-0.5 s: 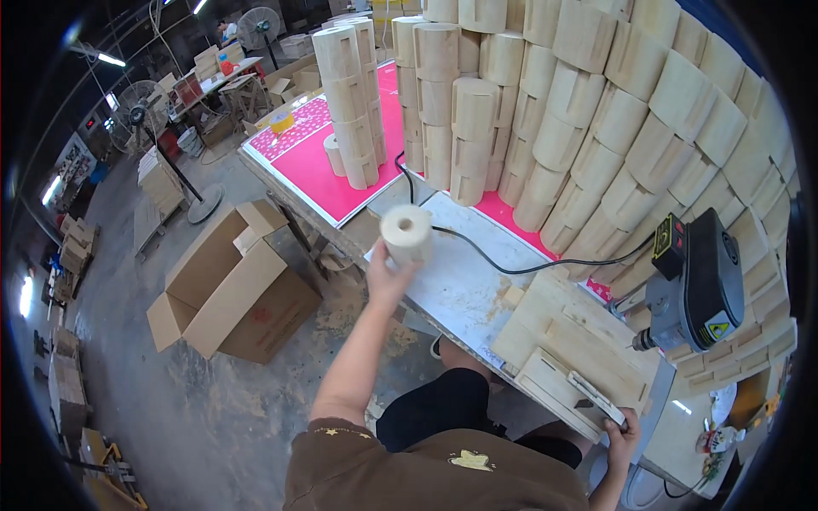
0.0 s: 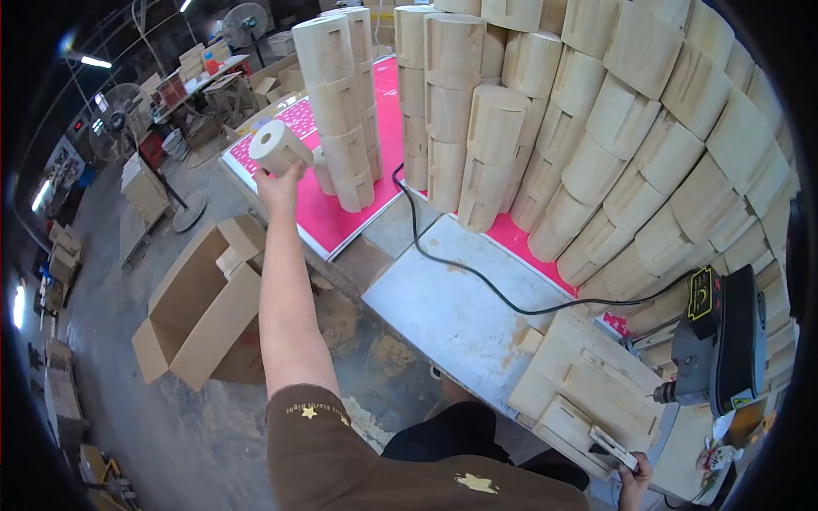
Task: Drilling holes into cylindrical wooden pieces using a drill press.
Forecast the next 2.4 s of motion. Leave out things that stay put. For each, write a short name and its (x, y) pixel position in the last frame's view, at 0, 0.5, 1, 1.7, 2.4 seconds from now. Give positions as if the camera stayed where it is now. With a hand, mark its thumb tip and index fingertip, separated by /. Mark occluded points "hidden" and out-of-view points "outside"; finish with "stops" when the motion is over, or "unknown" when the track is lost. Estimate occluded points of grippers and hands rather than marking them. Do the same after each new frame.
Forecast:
wooden cylinder with drilled hole: (279, 148) (293, 128) hidden hidden hidden
grooved wooden cylinder: hidden hidden outside outside (648, 108)
left hand: (301, 161)/(272, 164) (310, 148)/(302, 137) (272, 106)/(253, 106) (653, 3)/outside (753, 173)/(733, 83)
right hand: (620, 468)/(628, 459) (613, 474)/(621, 467) (607, 474)/(618, 464) (597, 476)/(610, 464) (610, 466)/(621, 453)

